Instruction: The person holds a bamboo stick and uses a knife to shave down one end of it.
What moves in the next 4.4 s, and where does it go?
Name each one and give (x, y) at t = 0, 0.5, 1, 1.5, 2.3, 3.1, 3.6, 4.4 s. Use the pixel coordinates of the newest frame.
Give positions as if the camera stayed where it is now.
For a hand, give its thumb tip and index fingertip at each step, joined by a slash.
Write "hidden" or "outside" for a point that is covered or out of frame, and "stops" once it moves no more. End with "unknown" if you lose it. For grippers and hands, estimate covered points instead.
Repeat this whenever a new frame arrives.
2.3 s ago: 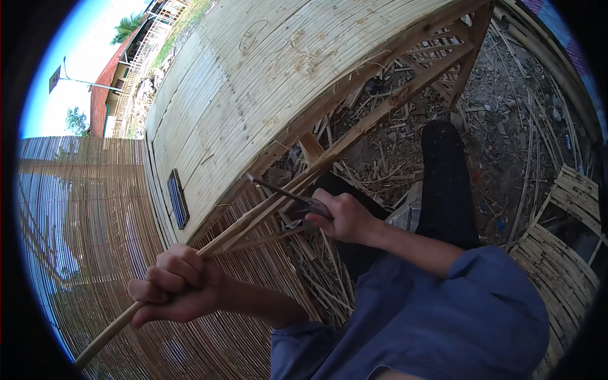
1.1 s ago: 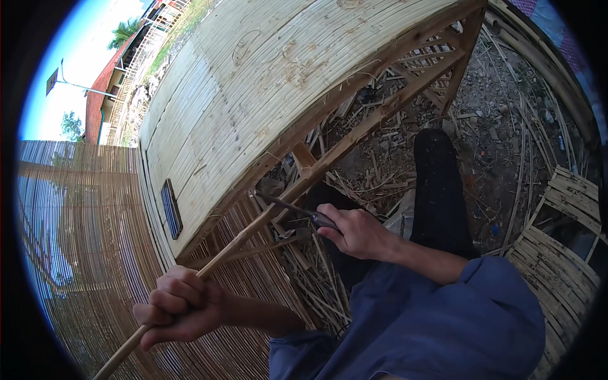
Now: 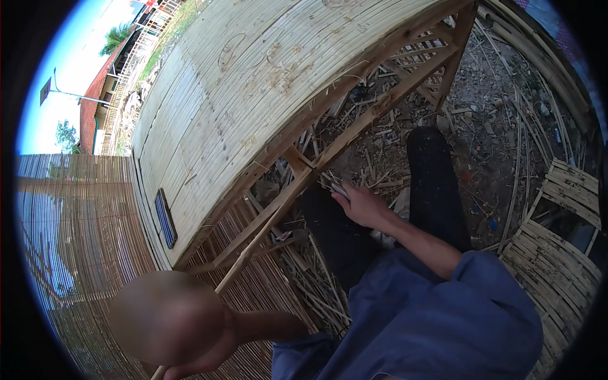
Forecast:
long bamboo stick: (222, 287) (217, 292) (207, 295) (177, 265) (169, 237) (185, 246) (196, 264) (204, 282)
dark-bladed knife: (321, 176) (310, 189) (341, 193) (353, 191) (366, 190) (311, 202) (291, 209) (282, 231)
left hand: (165, 378)/(188, 345) (163, 379)/(186, 349) (159, 370)/(178, 340) (118, 324)/(144, 300) (100, 279)/(109, 241) (124, 295)/(125, 262) (136, 328)/(156, 305) (155, 355)/(176, 330)
right hand: (336, 188)/(345, 183) (331, 198)/(342, 191) (355, 201)/(361, 193) (364, 208)/(369, 203) (374, 210)/(379, 206) (329, 230)/(331, 217) (311, 238)/(316, 221) (301, 253)/(310, 238)

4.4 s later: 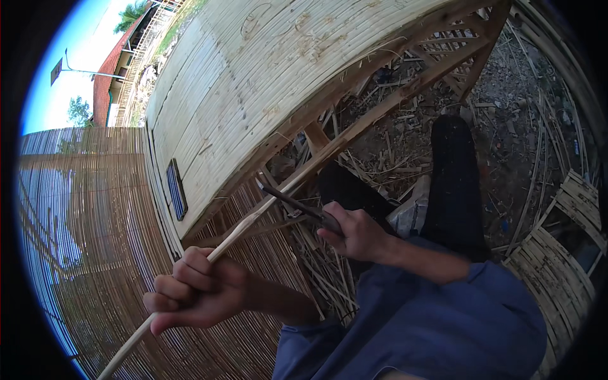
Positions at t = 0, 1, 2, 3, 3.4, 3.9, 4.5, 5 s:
long bamboo stick: (215, 256) (216, 256) (217, 257) (230, 260) (230, 270) (229, 269) (227, 267) (223, 264)
dark-bladed knife: (300, 206) (296, 205) (290, 195) (274, 224) (272, 240) (292, 209) (312, 191) (300, 207)
left hand: (155, 333)/(179, 306) (156, 331)/(180, 303) (159, 330)/(182, 303) (167, 347)/(196, 317) (174, 351)/(196, 321) (177, 342)/(198, 315) (174, 337)/(197, 311) (171, 336)/(191, 309)
right hand: (318, 231)/(329, 215) (314, 234)/(323, 216) (311, 230)/(324, 213) (308, 242)/(324, 223) (303, 259)/(315, 237) (317, 235)/(333, 220) (330, 214)/(342, 203) (317, 230)/(328, 218)

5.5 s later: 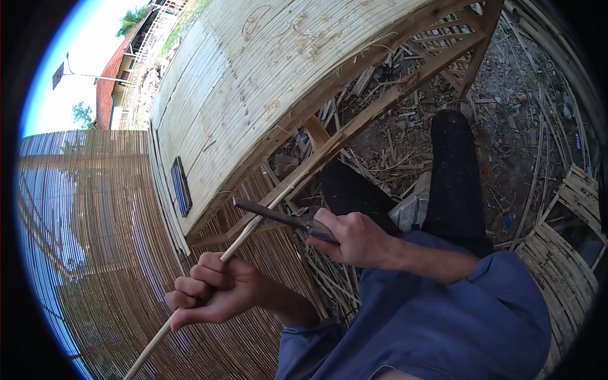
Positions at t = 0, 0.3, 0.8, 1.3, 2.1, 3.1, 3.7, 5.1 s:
long bamboo stick: (227, 256) (231, 256) (232, 249) (231, 253) (260, 270) (244, 271) (244, 271) (250, 272)
dark-bladed knife: (286, 219) (292, 209) (335, 165) (357, 153) (320, 213) (323, 197) (312, 219) (304, 222)
left hand: (174, 325)/(195, 298) (177, 327)/(197, 299) (174, 325)/(196, 295) (176, 326)/(198, 298) (220, 360)/(234, 322) (204, 349)/(221, 315) (202, 345)/(218, 312) (211, 351)/(225, 315)
right hand: (314, 236)/(327, 221) (319, 228)/(332, 213) (344, 186)/(356, 183) (366, 167)/(372, 163) (344, 231)/(350, 210) (339, 216)/(351, 206) (333, 236)/(347, 222) (333, 230)/(348, 213)

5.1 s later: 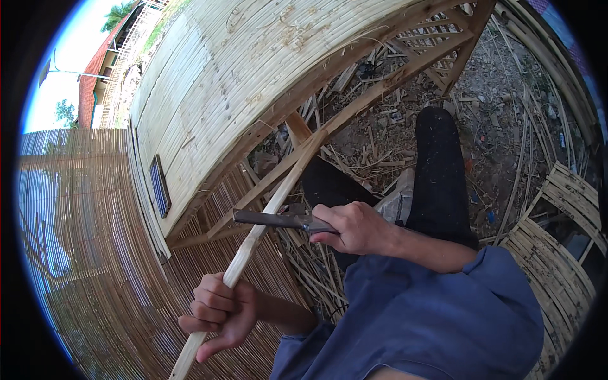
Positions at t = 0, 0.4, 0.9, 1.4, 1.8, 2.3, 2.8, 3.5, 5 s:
long bamboo stick: (233, 275) (232, 271) (228, 268) (233, 271) (235, 275) (240, 277) (237, 270) (236, 272) (241, 262)
dark-bladed knife: (286, 221) (287, 216) (309, 185) (288, 209) (295, 209) (285, 219) (317, 158) (314, 170) (328, 144)
left hand: (199, 360)/(210, 322) (200, 360)/(210, 319) (192, 358)/(205, 318) (197, 362)/(210, 321) (198, 361)/(212, 322) (208, 369)/(221, 327) (200, 361)/(215, 320) (203, 364)/(216, 323) (205, 352)/(218, 312)
right hand: (316, 229)/(330, 211) (312, 232)/(326, 215) (329, 200)/(336, 191) (311, 224)/(323, 208) (315, 221)/(334, 209) (309, 225)/(323, 210) (326, 172)/(339, 169) (333, 179)/(341, 171) (338, 159)/(346, 157)

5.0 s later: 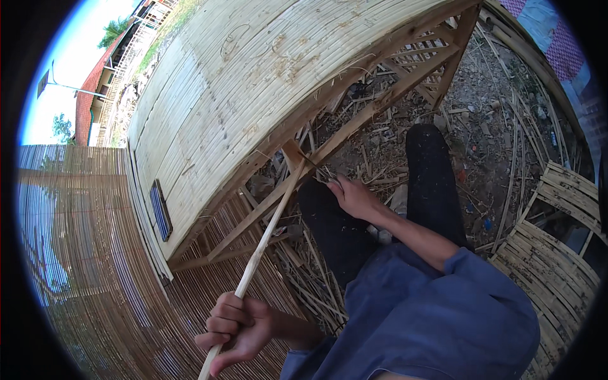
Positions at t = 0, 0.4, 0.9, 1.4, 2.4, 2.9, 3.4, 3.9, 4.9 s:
long bamboo stick: (242, 288) (208, 289) (198, 265) (186, 258) (209, 282) (211, 284) (210, 286) (206, 285) (207, 280)
dark-bladed knife: (320, 169) (299, 197) (276, 212) (314, 171) (320, 173) (311, 183) (313, 182) (295, 206) (312, 175)
left hand: (213, 372)/(224, 335) (162, 357)/(181, 331) (140, 333)/(165, 308) (123, 323)/(147, 296) (162, 355)/(179, 322) (166, 355)/(184, 325) (165, 353)/(182, 324) (162, 349)/(179, 321) (164, 344)/(184, 320)
right hand: (331, 183)/(338, 181) (319, 209)/(326, 207) (302, 227)/(307, 218) (329, 182)/(335, 182) (328, 187)/(336, 186) (323, 200)/(330, 198) (328, 196)/(334, 193) (317, 210)/(321, 203) (320, 193)/(329, 190)

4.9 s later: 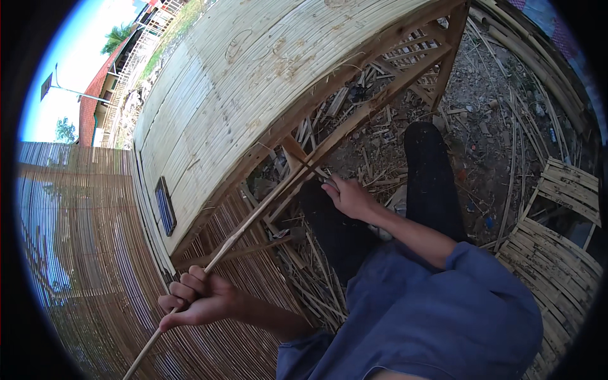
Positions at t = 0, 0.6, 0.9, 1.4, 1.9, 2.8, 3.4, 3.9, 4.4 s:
long bamboo stick: (210, 267) (211, 271) (212, 275) (215, 276) (223, 278) (224, 272) (227, 273) (222, 273) (212, 275)
dark-bladed knife: (313, 170) (310, 177) (311, 191) (309, 172) (335, 187) (311, 179) (315, 175) (325, 170) (293, 203)
left hand: (163, 330)/(185, 306) (163, 335)/(184, 310) (164, 336)/(187, 310) (168, 339)/(190, 313) (180, 346)/(194, 315) (183, 351)/(198, 316) (183, 352)/(197, 315) (177, 348)/(194, 315) (164, 333)/(190, 314)
right hand: (322, 187)/(331, 185) (329, 187)/(336, 185) (331, 190)/(337, 188) (330, 184)/(339, 186) (341, 201)/(346, 201) (322, 195)/(329, 191) (330, 187)/(339, 186) (331, 183)/(337, 184) (313, 212)/(318, 208)

